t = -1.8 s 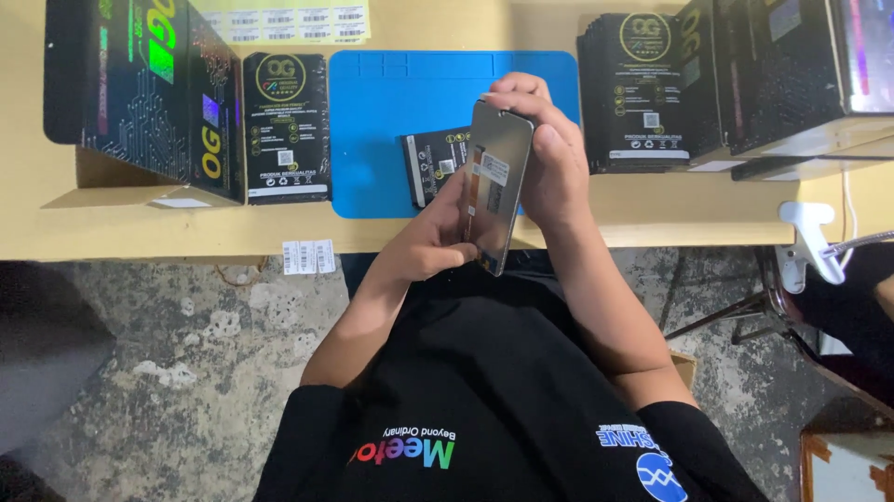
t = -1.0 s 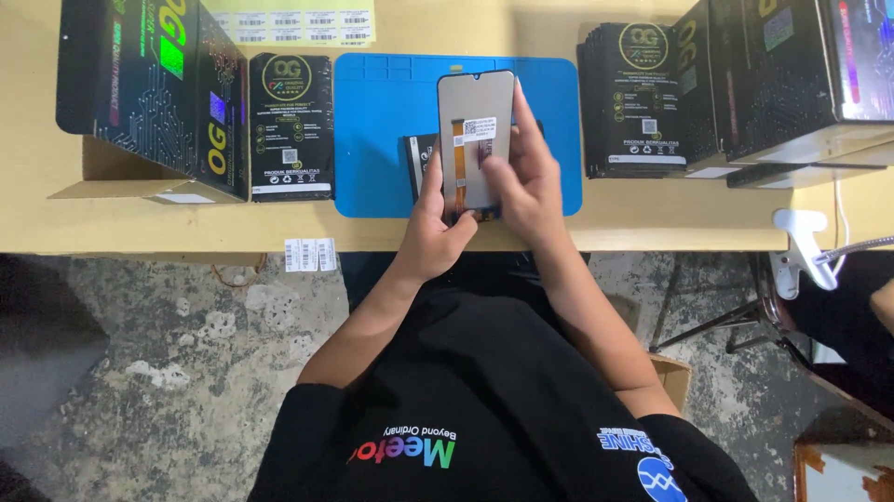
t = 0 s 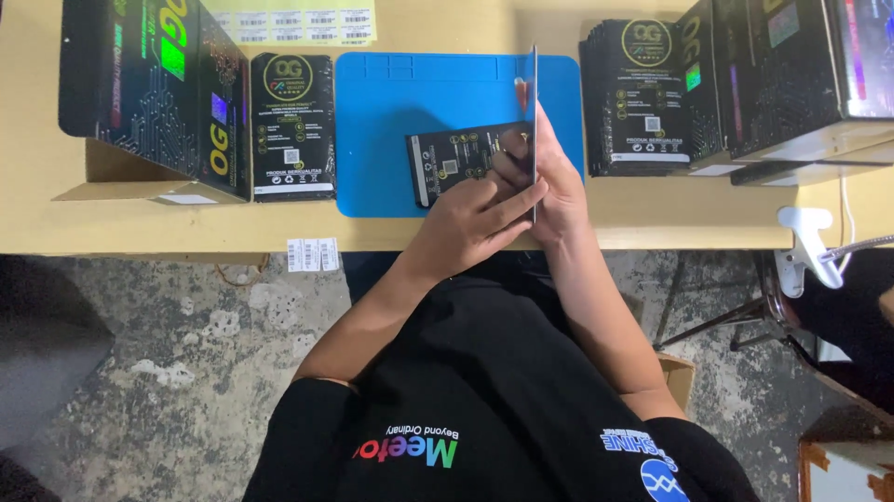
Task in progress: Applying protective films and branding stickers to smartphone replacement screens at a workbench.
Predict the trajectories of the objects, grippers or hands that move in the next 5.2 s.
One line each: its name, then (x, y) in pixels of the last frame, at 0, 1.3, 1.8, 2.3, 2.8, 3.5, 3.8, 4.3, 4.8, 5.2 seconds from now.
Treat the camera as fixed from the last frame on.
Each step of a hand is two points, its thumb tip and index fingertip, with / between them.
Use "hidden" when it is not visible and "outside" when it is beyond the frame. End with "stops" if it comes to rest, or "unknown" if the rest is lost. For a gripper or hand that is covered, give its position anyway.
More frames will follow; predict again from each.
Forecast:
smartphone replacement screen: (532, 137) (507, 186) (498, 198) (549, 131) (539, 130) (500, 123) (502, 124) (509, 117) (497, 111) (497, 120)
clear protective film with OG logo: hidden hidden hidden hidden hidden (500, 123) (504, 124) (495, 134) (458, 227) (517, 229)
left hand: (525, 216)/(538, 190) (502, 198)/(522, 193) (474, 161)/(492, 142) (495, 204)/(513, 175) (483, 189)/(490, 180) (447, 178)/(447, 181) (445, 186)/(451, 198) (466, 193)/(463, 164) (458, 186)/(454, 155) (449, 189)/(449, 160)
right hand: (536, 152)/(519, 91) (511, 221)/(512, 121) (505, 205)/(517, 119) (525, 152)/(540, 126) (596, 137)/(533, 88) (594, 109)/(589, 94) (596, 95)/(593, 92) (503, 139)/(492, 140) (480, 310)/(475, 314) (595, 252)/(588, 253)

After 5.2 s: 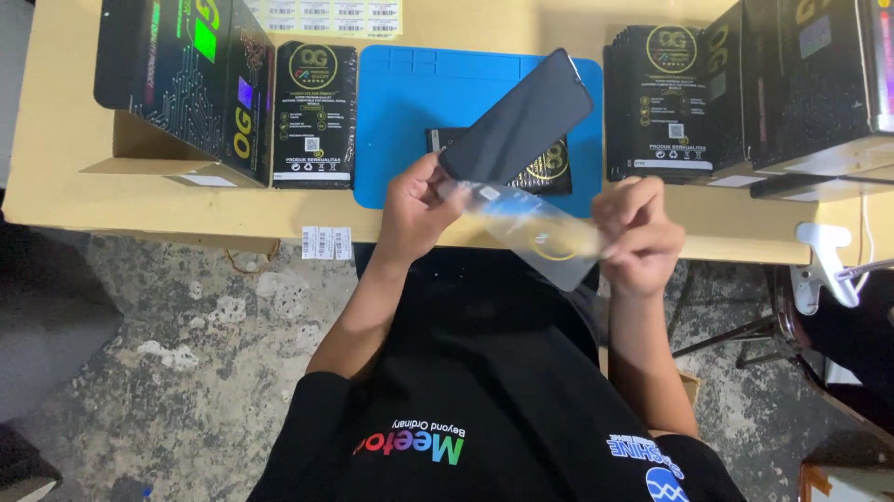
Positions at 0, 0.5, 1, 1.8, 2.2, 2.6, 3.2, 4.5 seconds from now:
smartphone replacement screen: (517, 121) (534, 162) (534, 149) (531, 153) (529, 154) (530, 157) (537, 159) (525, 147)
clear protective film with OG logo: (531, 231) (542, 217) (542, 200) (536, 207) (535, 210) (532, 166) (539, 160) (530, 200)
left hand: (465, 187)/(466, 159) (473, 206)/(481, 177) (467, 192)/(461, 136) (455, 191)/(446, 146) (451, 190)/(445, 147) (448, 183)/(443, 141) (454, 188)/(447, 146) (441, 184)/(431, 144)
right hand: (608, 258)/(600, 259) (624, 208)/(625, 215) (623, 196)/(621, 203) (615, 206)/(612, 212) (613, 208)/(610, 213) (619, 208)/(618, 212) (612, 183)/(615, 173) (608, 199)/(604, 207)

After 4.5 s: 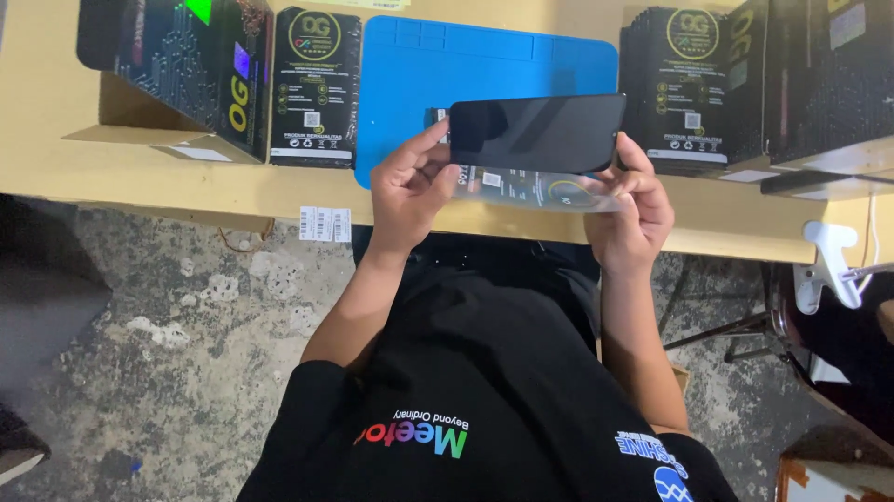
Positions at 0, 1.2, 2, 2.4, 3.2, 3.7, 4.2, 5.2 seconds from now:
smartphone replacement screen: (536, 134) (528, 169) (530, 187) (540, 200) (546, 205) (550, 212) (546, 211) (540, 200)
clear protective film with OG logo: (539, 190) (528, 169) (530, 190) (541, 198) (552, 185) (559, 196) (562, 212) (555, 208)
left hand: (448, 170)/(439, 127) (458, 194)/(478, 133) (454, 162)/(474, 161) (469, 181)/(491, 171) (465, 178)/(482, 175) (474, 189)/(489, 184) (485, 192)/(495, 198) (480, 182)/(468, 207)
right hand: (619, 191)/(614, 200) (623, 182)/(635, 167) (612, 210)/(610, 212) (631, 189)/(627, 196) (643, 188)/(642, 194) (650, 194)/(651, 203) (663, 226)/(657, 229) (648, 240)/(640, 239)

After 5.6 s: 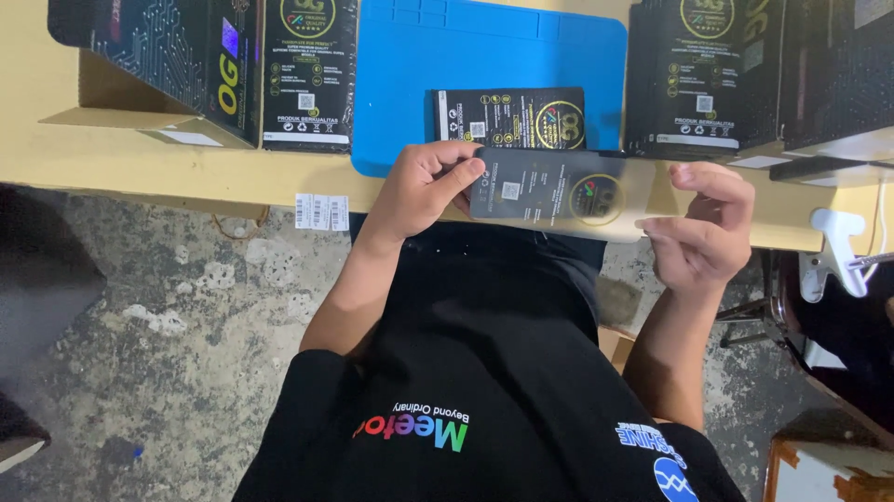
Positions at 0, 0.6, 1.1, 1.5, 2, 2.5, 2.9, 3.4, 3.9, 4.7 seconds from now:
smartphone replacement screen: (545, 184) (533, 104) (527, 84) (525, 92) (508, 78) (508, 81) (506, 81) (508, 82) (504, 88) (504, 89)
clear protective film with OG logo: (560, 190) (540, 100) (529, 83) (526, 90) (508, 78) (508, 81) (506, 81) (508, 82) (504, 88) (504, 89)
left hand: (483, 164)/(474, 189) (465, 152)/(467, 131) (467, 156)/(460, 137) (469, 162)/(461, 141) (478, 159)/(457, 130) (490, 169)/(468, 145) (491, 167)/(470, 144) (490, 170)/(471, 145) (487, 170)/(469, 144) (498, 176)/(482, 147)
right hand: (657, 224)/(646, 223) (575, 225)/(574, 187) (475, 237)/(463, 159) (597, 132)/(612, 51) (508, 178)/(507, 122) (491, 179)/(497, 139) (496, 176)/(497, 149) (497, 173)/(500, 160) (499, 178)/(503, 179) (508, 173)/(504, 178)

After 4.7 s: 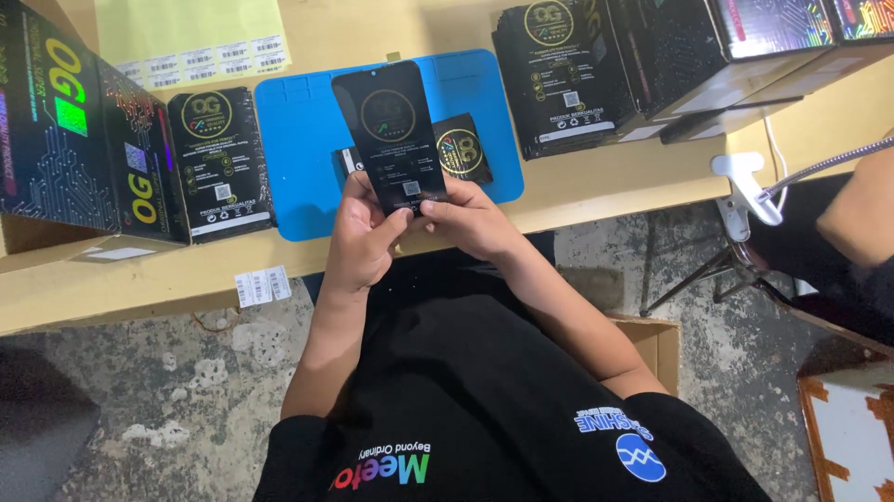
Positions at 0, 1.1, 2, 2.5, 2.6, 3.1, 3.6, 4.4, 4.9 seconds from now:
smartphone replacement screen: (393, 135) (411, 137) (414, 143) (439, 153) (439, 153) (436, 153) (442, 154) (432, 165) (414, 181)
clear protective film with OG logo: (393, 135) (411, 137) (414, 143) (439, 153) (439, 153) (436, 153) (442, 154) (432, 165) (414, 181)
left hand: (412, 211)/(388, 190) (409, 213)/(387, 195) (409, 213)/(389, 194) (421, 224)/(403, 200) (423, 224)/(405, 200) (423, 223)/(403, 198) (422, 222)/(401, 197) (409, 206)/(399, 183) (380, 189)/(394, 171)
right hand: (422, 206)/(419, 211) (419, 204)/(410, 192) (466, 166)/(410, 176) (448, 169)/(427, 167) (452, 166)/(429, 168) (471, 149)/(426, 154) (456, 171)/(443, 154) (446, 194)/(434, 173) (434, 200)/(417, 168)

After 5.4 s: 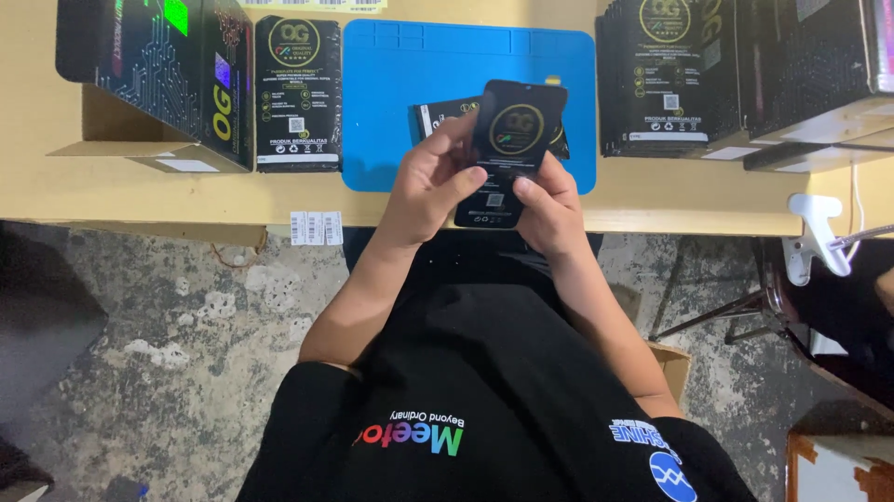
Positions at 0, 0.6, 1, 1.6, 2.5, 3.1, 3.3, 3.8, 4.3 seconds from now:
smartphone replacement screen: (508, 153) (505, 149) (480, 179) (473, 184) (470, 181) (476, 177) (477, 174) (473, 173) (515, 146)
clear protective film with OG logo: (508, 153) (505, 149) (480, 179) (473, 184) (470, 181) (476, 177) (477, 174) (473, 173) (515, 146)
left hand: (489, 168)/(493, 119) (444, 135)/(477, 130) (466, 163)/(451, 101) (438, 149)/(441, 110) (425, 142)/(440, 106) (409, 140)/(449, 104) (437, 155)/(459, 115) (422, 144)/(456, 112) (461, 168)/(484, 125)
right hand: (516, 182)/(510, 144) (519, 176)/(513, 142) (505, 194)/(488, 167) (497, 195)/(476, 166) (497, 194)/(473, 167) (504, 193)/(483, 161) (505, 190)/(487, 156) (500, 191)/(486, 154) (535, 169)/(528, 129)

